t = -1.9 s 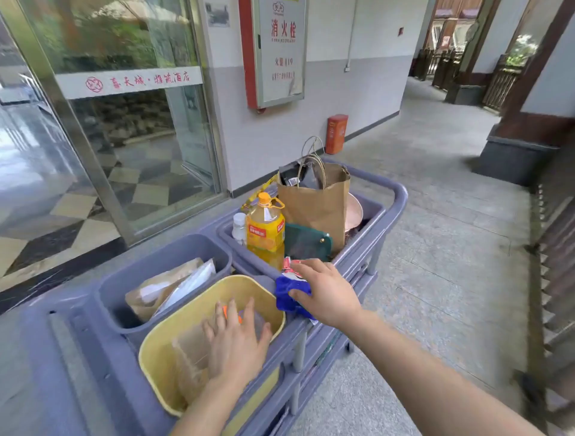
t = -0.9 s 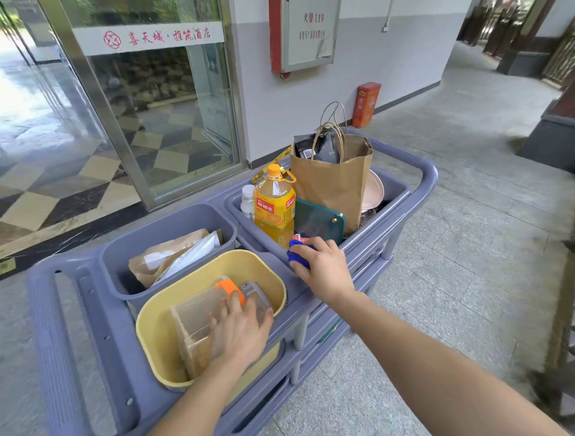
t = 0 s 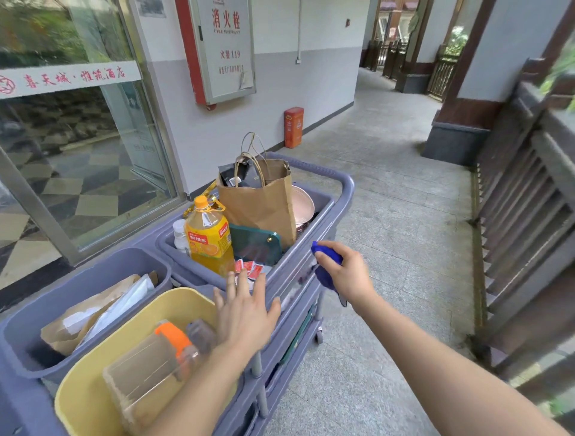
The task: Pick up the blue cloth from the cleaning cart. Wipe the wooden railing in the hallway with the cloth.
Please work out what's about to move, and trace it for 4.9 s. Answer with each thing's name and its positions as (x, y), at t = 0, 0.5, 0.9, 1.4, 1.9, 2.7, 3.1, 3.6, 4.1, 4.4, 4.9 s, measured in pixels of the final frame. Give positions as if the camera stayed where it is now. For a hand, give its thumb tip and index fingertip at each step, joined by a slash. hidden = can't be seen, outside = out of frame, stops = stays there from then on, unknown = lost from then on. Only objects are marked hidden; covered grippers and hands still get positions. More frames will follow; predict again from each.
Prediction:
blue cloth: (326, 264) (486, 282) outside outside hidden hidden hidden hidden hidden outside outside
left hand: (275, 296)/(260, 272) (408, 289)/(392, 259) (523, 303)/(502, 268) outside outside unknown
right hand: (317, 252)/(315, 247) (480, 265)/(476, 257) outside outside unknown

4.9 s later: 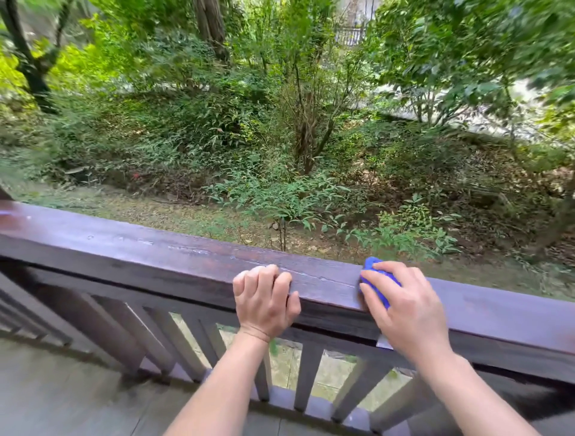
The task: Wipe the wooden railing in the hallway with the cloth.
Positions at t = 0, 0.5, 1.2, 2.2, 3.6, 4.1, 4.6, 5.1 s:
blue cloth: (378, 282) (382, 274) (337, 260) (350, 267) (234, 247) (229, 249) (179, 245) (167, 246)
left hand: (289, 281)/(284, 273) (291, 281)/(284, 273) (290, 282)/(284, 273) (290, 282)/(282, 272) (76, 226)/(92, 224) stops
right hand: (367, 286)/(366, 278) (376, 275)/(373, 265) (331, 260)/(330, 253) (345, 270)/(343, 258) (227, 245)/(239, 237) (229, 246)/(237, 239) (171, 254)/(182, 242) (161, 254)/(173, 239)

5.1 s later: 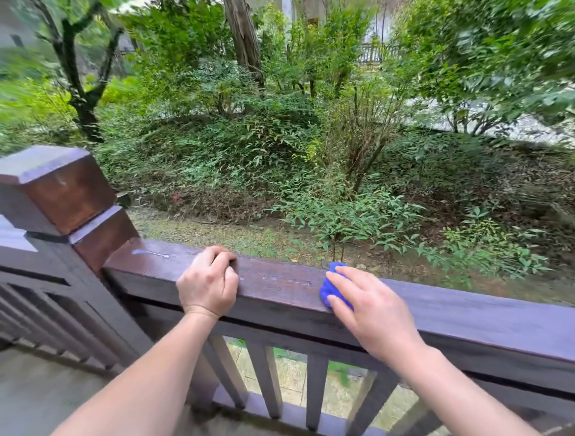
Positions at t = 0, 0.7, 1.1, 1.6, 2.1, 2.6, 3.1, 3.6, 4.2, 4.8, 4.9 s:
blue cloth: (334, 288) (296, 286) (284, 280) (268, 272) (220, 261) (208, 255) (180, 267) (181, 254) (168, 261) (142, 255) (147, 260)
left hand: (228, 267)/(234, 265) (229, 268)/(234, 265) (227, 268)/(233, 264) (228, 267)/(233, 264) (206, 273)/(210, 266) (114, 231)/(122, 217) (45, 166)/(43, 158) (38, 168)/(43, 160) stops
right hand: (334, 298)/(334, 279) (297, 300)/(296, 281) (287, 296)/(286, 277) (267, 283)/(268, 264) (218, 277)/(220, 257) (208, 264)/(212, 246) (179, 283)/(179, 264) (182, 262)/(186, 248) (169, 277)/(168, 259) (142, 266)/(145, 256) (148, 274)/(148, 259)

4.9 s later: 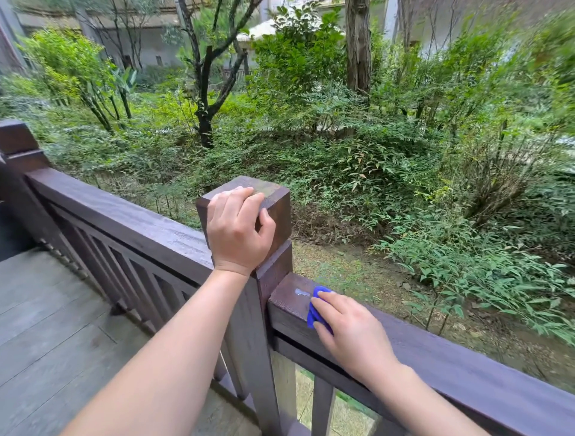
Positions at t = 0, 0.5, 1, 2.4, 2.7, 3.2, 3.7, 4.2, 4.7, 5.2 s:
blue cloth: (318, 308) (311, 293) (303, 292) (313, 289) (332, 306) (316, 285) (313, 284) (301, 330) (310, 394) outside
left hand: (257, 203)/(259, 196) (256, 204)/(259, 196) (258, 203)/(260, 195) (258, 205)/(259, 197) (257, 205)/(259, 197) (256, 206)/(259, 197) (257, 206)/(259, 197) (263, 222)/(258, 209) outside/(184, 420) outside
right hand: (320, 325)/(318, 307) (313, 299)/(314, 294) (307, 290)/(297, 284) (316, 302)/(316, 298) (337, 323)/(334, 313) (312, 301)/(313, 297) (312, 298)/(312, 298) (312, 341)/(301, 341) (322, 405)/(311, 408) outside

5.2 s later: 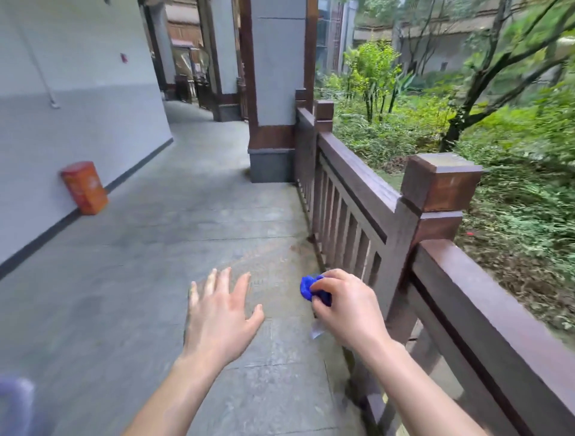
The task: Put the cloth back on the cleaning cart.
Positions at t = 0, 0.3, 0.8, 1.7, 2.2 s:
blue cloth: (314, 289) (261, 321) (202, 414) hidden hidden
left hand: (259, 303)/(246, 272) (199, 347)/(185, 310) outside unknown
right hand: (319, 298)/(313, 297) (265, 331)/(259, 329) (214, 423)/(199, 420) unknown

